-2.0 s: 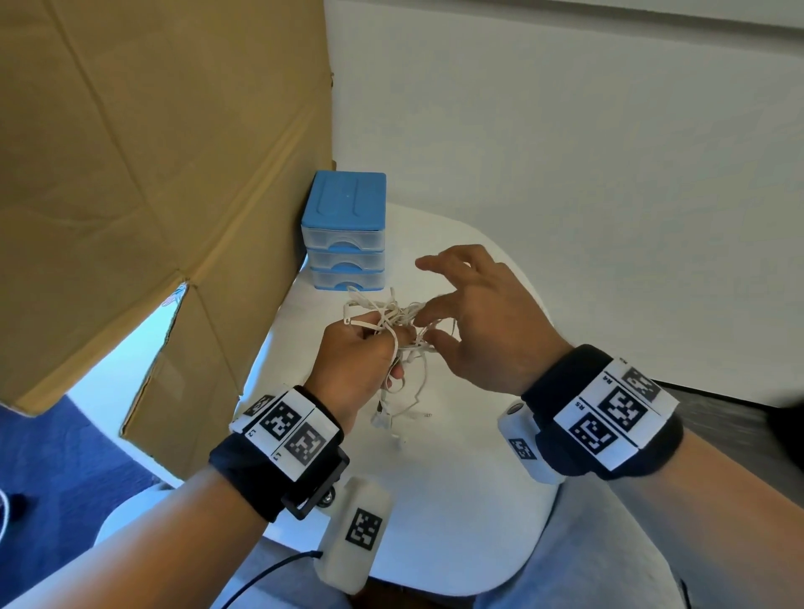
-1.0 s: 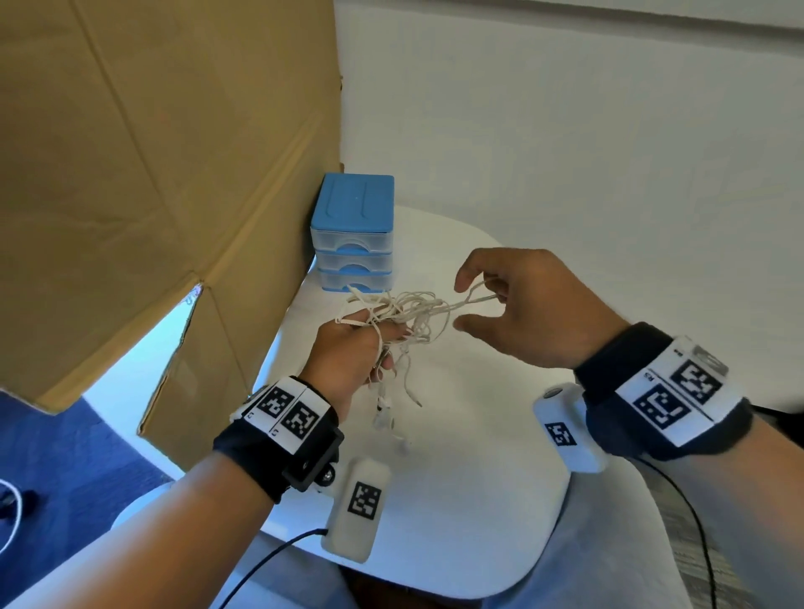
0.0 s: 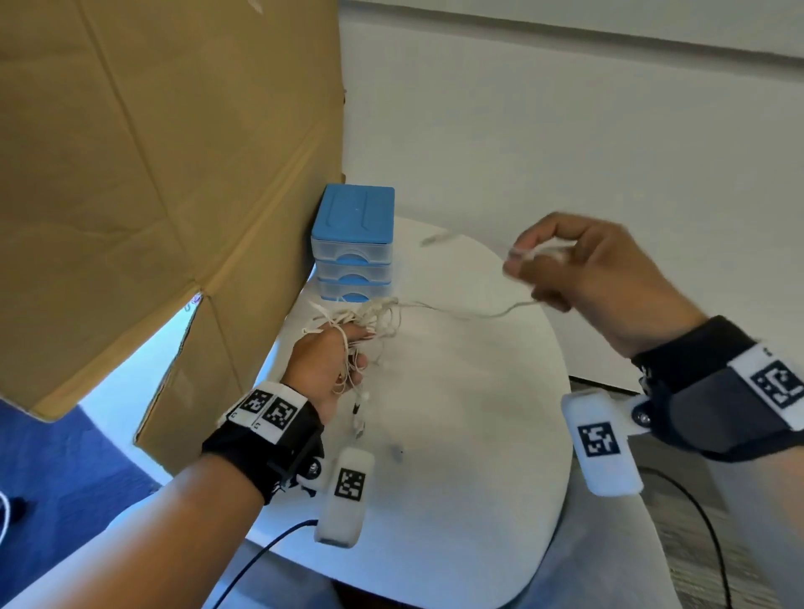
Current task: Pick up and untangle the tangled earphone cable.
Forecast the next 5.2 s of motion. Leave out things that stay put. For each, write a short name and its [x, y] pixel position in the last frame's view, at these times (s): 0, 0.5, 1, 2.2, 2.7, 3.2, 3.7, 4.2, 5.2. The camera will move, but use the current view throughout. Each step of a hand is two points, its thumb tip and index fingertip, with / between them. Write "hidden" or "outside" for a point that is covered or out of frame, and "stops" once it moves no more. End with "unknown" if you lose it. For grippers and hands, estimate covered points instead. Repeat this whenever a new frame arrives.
tangled white earphone cable: [358, 329] [390, 314] [389, 309] [410, 341] [383, 343] [404, 321] [409, 328] [419, 343] [397, 340]
left hand: [367, 335]/[368, 329] [405, 328]/[398, 304] [396, 295]/[398, 293] [420, 341]/[419, 347] [403, 344]/[399, 347] [411, 340]/[415, 321] [409, 344]/[425, 323] [423, 318]/[429, 336] [407, 311]/[419, 332]
right hand: [502, 261]/[520, 262] [429, 358]/[439, 328] [451, 327]/[448, 334] [452, 309]/[442, 316] [528, 195]/[553, 233] [458, 372]/[462, 358] [447, 304]/[443, 314] [456, 312]/[451, 329] [405, 343]/[417, 347]

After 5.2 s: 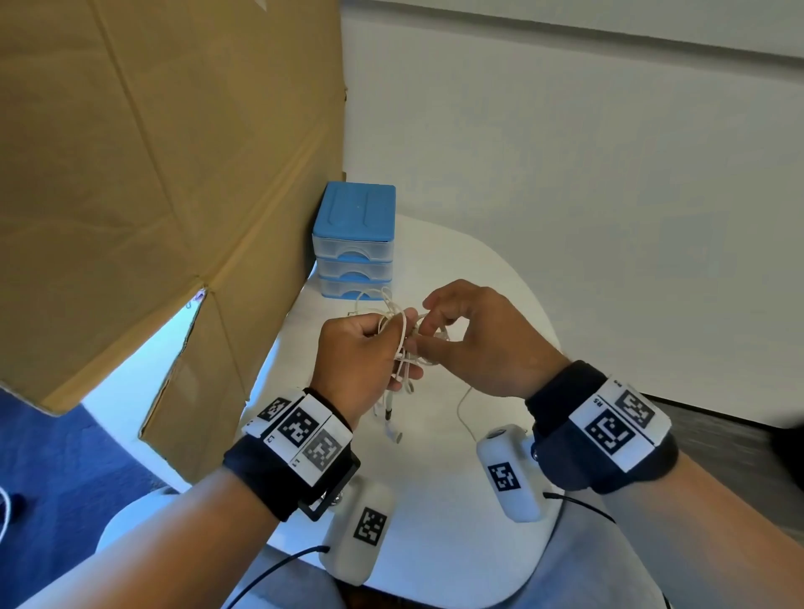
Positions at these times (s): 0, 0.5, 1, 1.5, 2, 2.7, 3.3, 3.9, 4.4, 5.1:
tangled white earphone cable: [400, 337] [392, 331] [388, 320] [380, 330] [385, 319] [399, 333] [413, 336] [410, 329] [387, 316] [402, 299]
left hand: [409, 308]/[421, 329] [384, 309]/[398, 319] [370, 303]/[384, 316] [364, 311]/[376, 332] [377, 295]/[389, 313] [390, 310]/[399, 334] [412, 336]/[420, 339] [413, 320]/[420, 323] [379, 310]/[384, 315] [404, 294]/[413, 292]
right hand: [407, 340]/[419, 343] [425, 330]/[437, 337] [436, 286]/[446, 301] [496, 255]/[504, 278] [477, 327]/[496, 345] [438, 288]/[433, 299] [442, 298]/[453, 318] [433, 315]/[433, 333] [459, 283]/[453, 299] [452, 320]/[448, 326]

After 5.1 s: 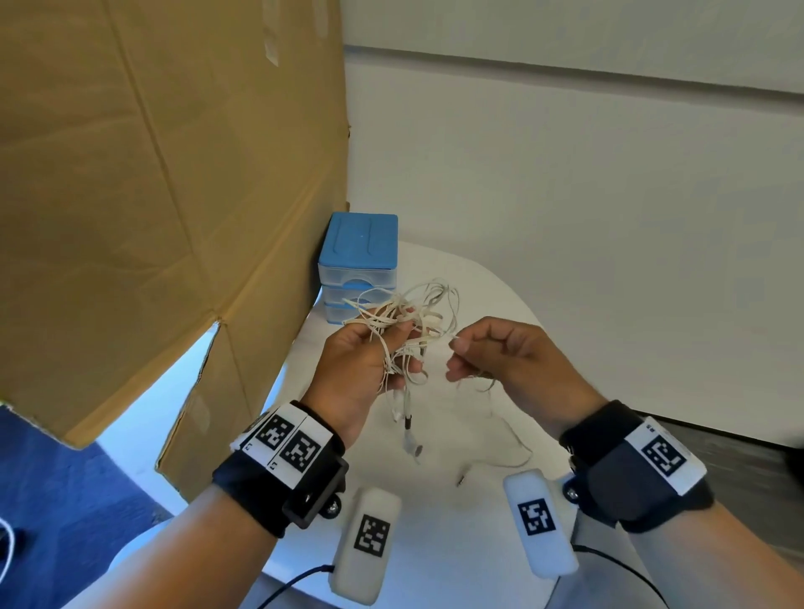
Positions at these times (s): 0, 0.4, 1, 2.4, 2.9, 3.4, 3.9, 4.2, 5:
tangled white earphone cable: [407, 326] [419, 336] [426, 346] [439, 349] [457, 360] [455, 389] [441, 392] [459, 406] [442, 411]
left hand: [409, 322]/[417, 320] [432, 341]/[437, 331] [439, 346]/[439, 342] [448, 364]/[455, 336] [454, 414]/[468, 338] [449, 377]/[440, 318] [440, 351]/[442, 351] [433, 377]/[447, 352] [447, 367]/[448, 372]
right hand: [456, 347]/[452, 353] [458, 346]/[457, 354] [462, 350]/[457, 353] [477, 360]/[475, 327] [493, 341]/[492, 315] [479, 351]/[473, 324] [482, 352]/[475, 330] [492, 352]/[487, 330] [479, 364]/[473, 341]

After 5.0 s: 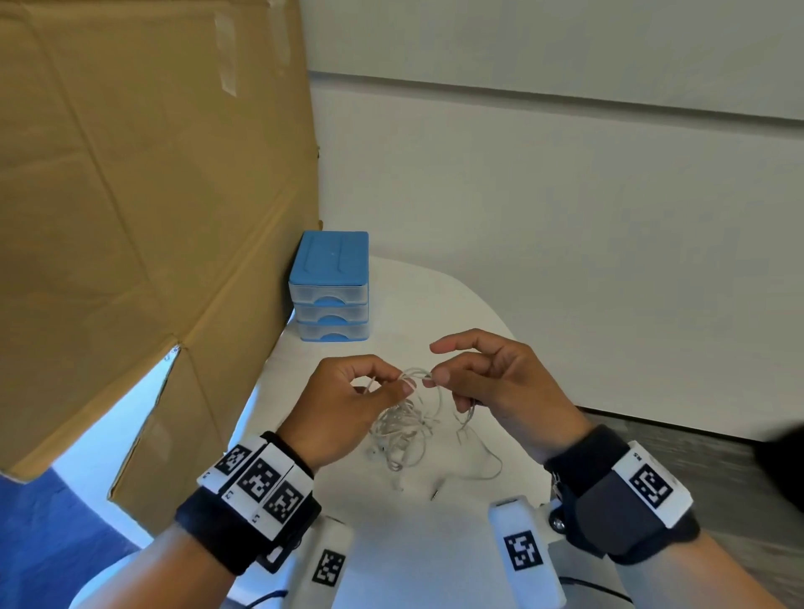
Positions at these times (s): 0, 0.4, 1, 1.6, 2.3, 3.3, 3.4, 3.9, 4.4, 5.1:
tangled white earphone cable: [404, 424] [413, 425] [417, 437] [418, 414] [398, 387] [394, 402] [387, 406] [353, 414] [343, 401] [392, 405]
left hand: [410, 380]/[410, 385] [410, 393]/[406, 378] [416, 397]/[425, 388] [406, 373]/[409, 360] [389, 338]/[391, 344] [374, 362]/[376, 370] [375, 371]/[377, 379] [345, 362]/[349, 364] [343, 356]/[345, 362] [397, 369]/[389, 352]
right hand: [438, 376]/[432, 354] [449, 371]/[439, 354] [453, 349]/[438, 328] [465, 343]/[455, 319] [460, 372]/[441, 357] [506, 199]/[496, 253] [520, 163]/[492, 212] [484, 248]/[478, 276] [444, 350]/[441, 349] [395, 300]/[388, 334]

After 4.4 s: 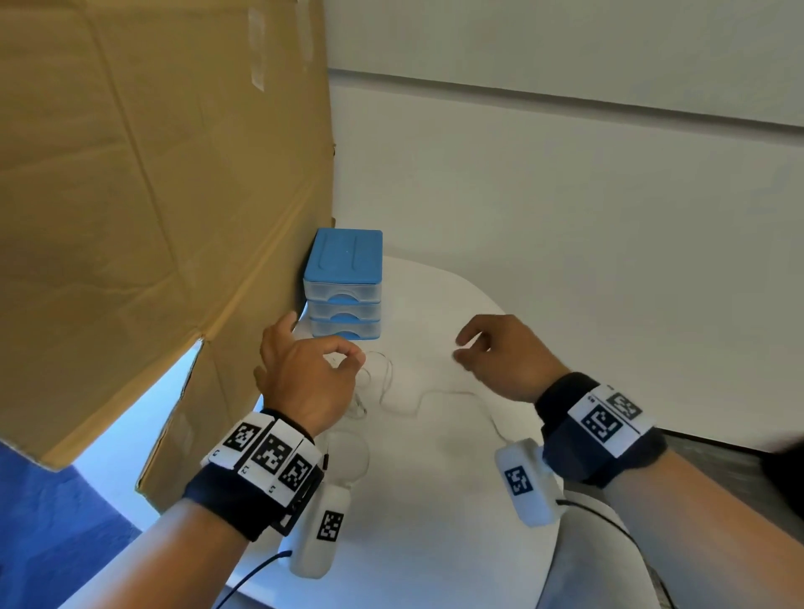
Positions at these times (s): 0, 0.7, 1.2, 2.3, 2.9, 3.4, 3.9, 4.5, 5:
tangled white earphone cable: [361, 399] [412, 405] [422, 388] [409, 393] [403, 399] [378, 391] [368, 377] [381, 387] [379, 370]
left hand: [360, 354]/[363, 360] [417, 369]/[408, 351] [434, 345]/[435, 378] [416, 345]/[421, 351] [407, 338]/[412, 347] [377, 332]/[382, 340] [363, 325]/[362, 333] [380, 330]/[381, 336] [371, 330]/[371, 337]
right hand: [462, 351]/[459, 350] [418, 300]/[410, 333] [441, 279]/[424, 303] [454, 290]/[446, 314] [436, 328]/[432, 336] [452, 315]/[444, 319] [472, 349]/[482, 365] [411, 330]/[409, 339] [456, 298]/[449, 304]

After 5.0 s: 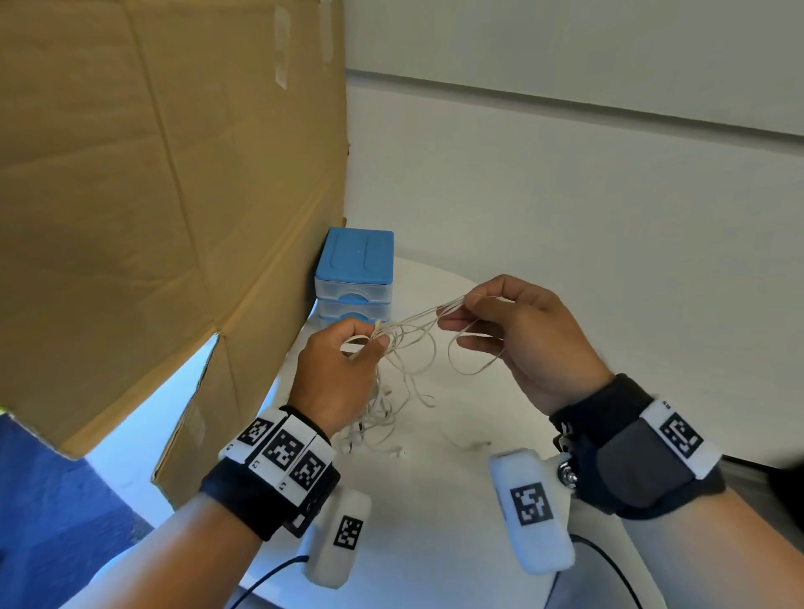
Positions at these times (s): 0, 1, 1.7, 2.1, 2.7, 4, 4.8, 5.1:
tangled white earphone cable: [392, 370] [387, 376] [403, 371] [406, 377] [420, 373] [414, 373] [419, 378] [424, 382]
left hand: [385, 330]/[384, 338] [385, 327]/[384, 334] [403, 329]/[400, 336] [408, 323]/[413, 346] [424, 338]/[418, 369] [421, 328]/[423, 339] [424, 342]/[421, 324] [441, 347]/[419, 324]
right hand: [472, 301]/[465, 306] [469, 364]/[484, 368] [510, 280]/[517, 286] [491, 295]/[496, 304] [450, 335]/[456, 348] [447, 338]/[453, 354] [446, 341]/[453, 346] [426, 349]/[442, 353]

